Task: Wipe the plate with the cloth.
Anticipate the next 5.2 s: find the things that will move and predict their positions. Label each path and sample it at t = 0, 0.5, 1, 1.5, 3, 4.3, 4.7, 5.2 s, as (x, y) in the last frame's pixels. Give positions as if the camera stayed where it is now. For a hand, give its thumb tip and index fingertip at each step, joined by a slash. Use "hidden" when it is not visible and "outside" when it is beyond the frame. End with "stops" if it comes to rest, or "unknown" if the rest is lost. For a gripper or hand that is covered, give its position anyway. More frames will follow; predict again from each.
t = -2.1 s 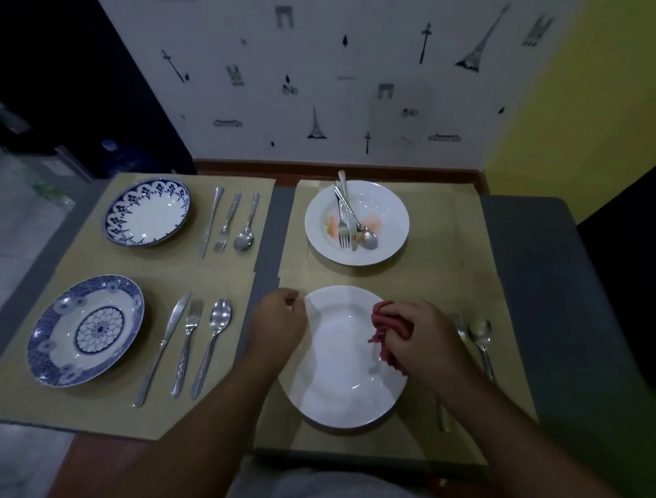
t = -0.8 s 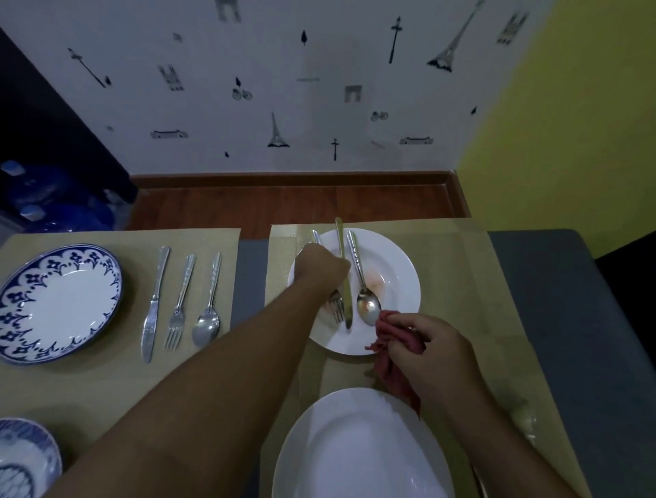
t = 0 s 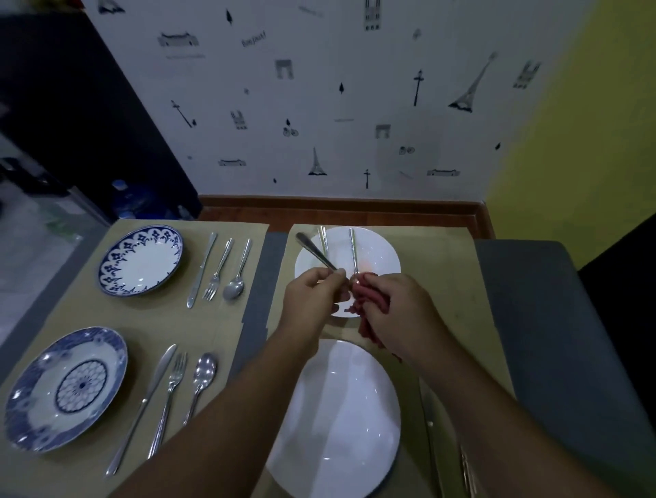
red cloth: (367, 301) (331, 273) (344, 266) (332, 276) (334, 287) (392, 264) (450, 303) (450, 316)
silver table knife: (333, 268) (305, 249) (304, 263) (317, 281) (322, 284) (337, 290) (418, 268) (431, 292)
left hand: (341, 272)/(346, 280) (308, 254)/(314, 252) (307, 273)/(315, 279) (325, 295)/(325, 289) (326, 300)/(330, 293) (332, 297)/(339, 296) (413, 258)/(422, 261) (432, 282)/(448, 262)
right hand: (366, 298)/(358, 273) (325, 268)/(323, 264) (348, 267)/(341, 261) (338, 274)/(327, 270) (346, 292)/(325, 276) (393, 268)/(383, 255) (453, 300)/(442, 295) (457, 322)/(446, 309)

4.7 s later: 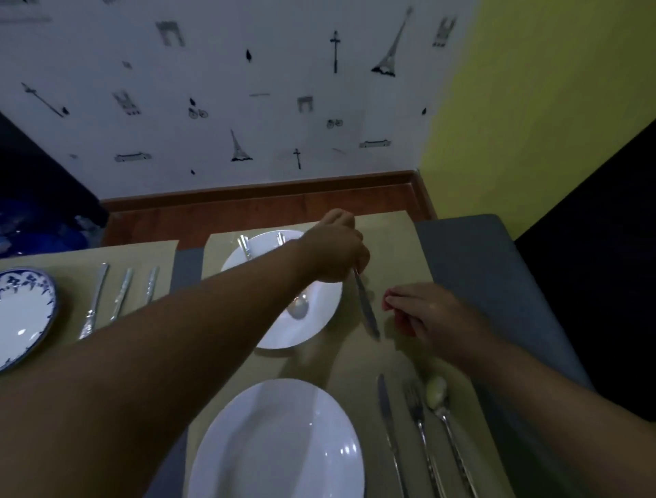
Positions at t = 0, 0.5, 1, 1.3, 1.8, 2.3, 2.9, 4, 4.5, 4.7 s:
red cloth: (399, 314) (400, 324) (394, 309) (342, 297) (290, 301) (251, 309) (279, 292) (266, 310) (311, 290) (348, 298)
silver table knife: (358, 279) (377, 297) (355, 268) stops
silver fork: (246, 249) (246, 249) (246, 249) (246, 249) (244, 286) (237, 312) (237, 330) (237, 358) (252, 326) (292, 317)
left hand: (352, 263)/(362, 265) (377, 282)/(391, 256) (379, 299)/(370, 252) (267, 284)/(276, 263) (242, 274)/(251, 264) (237, 316)/(246, 309) (241, 337)/(247, 329) (251, 341)/(254, 336) (256, 329)/(259, 323) (294, 316)/(299, 313)
right hand: (401, 312)/(389, 304) (408, 329)/(395, 317) (401, 307)/(391, 306) (338, 301)/(328, 294) (298, 315)/(283, 304) (251, 316)/(242, 304) (291, 308)/(275, 287) (283, 323)/(264, 306) (318, 301)/(304, 282) (357, 302)/(343, 288)

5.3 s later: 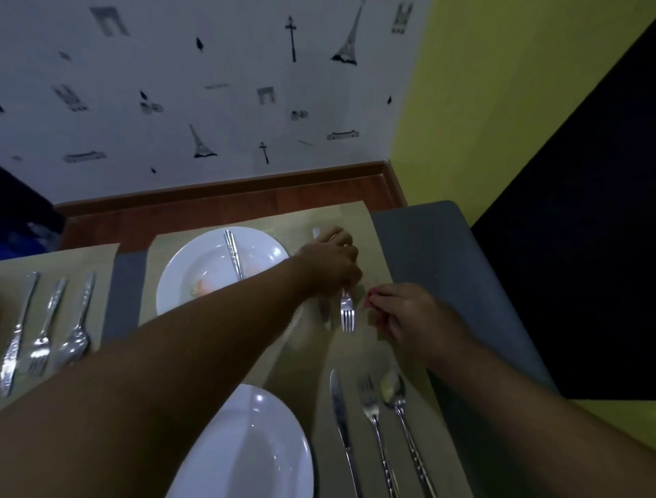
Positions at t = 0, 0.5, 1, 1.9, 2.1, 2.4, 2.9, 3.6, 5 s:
red cloth: (377, 313) (377, 304) (355, 293) (240, 282) (216, 294) (212, 292) (223, 278) (195, 321) (378, 300)
silver fork: (344, 293) (337, 269) stops
silver spoon: (235, 257) (235, 257) (235, 257) (216, 280) (201, 297) (189, 331) (187, 332) (184, 334) (328, 274)
left hand: (348, 281)/(353, 280) (355, 304)/(349, 255) (332, 285)/(327, 249) (206, 284)/(216, 276) (196, 308)/(205, 299) (196, 334)/(201, 324) (186, 338)/(196, 330) (188, 329)/(199, 321) (327, 269)/(335, 269)
right hand: (391, 323)/(374, 312) (388, 307)/(372, 301) (365, 294)/(354, 290) (245, 284)/(233, 276) (225, 309)/(216, 289) (232, 307)/(213, 295) (240, 287)/(224, 276) (204, 329)/(188, 315) (391, 309)/(373, 298)

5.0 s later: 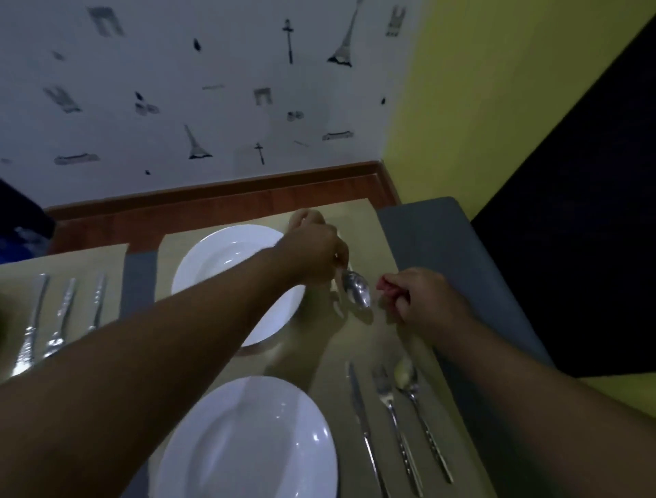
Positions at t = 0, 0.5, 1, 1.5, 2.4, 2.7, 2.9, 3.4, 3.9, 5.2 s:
red cloth: (390, 291) (404, 291) (401, 276) (249, 282) (192, 328) (196, 351) (243, 302) (234, 306) (203, 344) (180, 421)
silver spoon: (341, 267) (376, 267) stops
white plate: (239, 284) (239, 284) (239, 284) (239, 284) (252, 306) (270, 339) (258, 325) (251, 330) (269, 345) (271, 355)
left hand: (340, 262)/(348, 263) (382, 269)/(389, 251) (377, 272)/(369, 240) (207, 286)/(179, 256) (165, 317)/(181, 306) (168, 345)/(188, 336) (160, 344)/(179, 336) (151, 354)/(170, 346) (165, 359)/(185, 354) (167, 350)/(185, 345)
right hand: (403, 299)/(384, 289) (412, 292)/(401, 287) (402, 283)/(393, 271) (254, 282)/(234, 275) (191, 337)/(185, 339) (208, 354)/(189, 354) (254, 304)/(238, 302) (239, 315)/(226, 318) (213, 356)/(193, 329) (189, 437)/(169, 423)

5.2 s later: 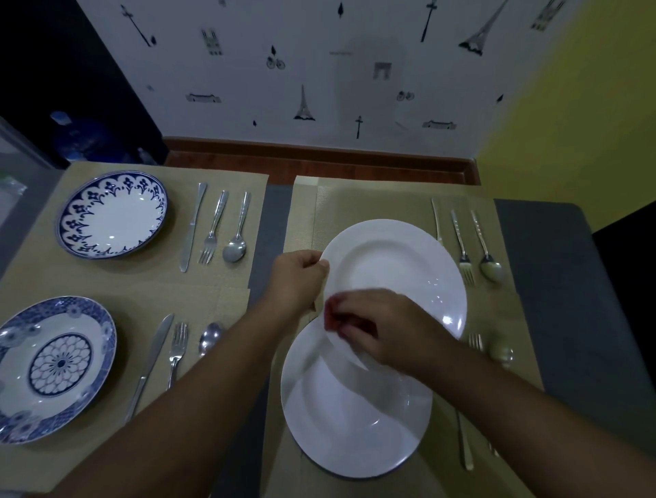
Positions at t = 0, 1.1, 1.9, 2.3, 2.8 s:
red cloth: (336, 315) (369, 284) (383, 246) (440, 282) (607, 420)
white plate: (393, 295) (367, 254) (355, 233) stops
left hand: (323, 262)/(338, 262) (303, 236)/(320, 233) (307, 237)/(314, 236) (412, 272)/(395, 239) (582, 408)/(555, 363)
right hand: (343, 329)/(327, 314) (384, 286)/(362, 292) (385, 257)/(371, 247) (436, 290)/(427, 272) (612, 439)/(597, 421)

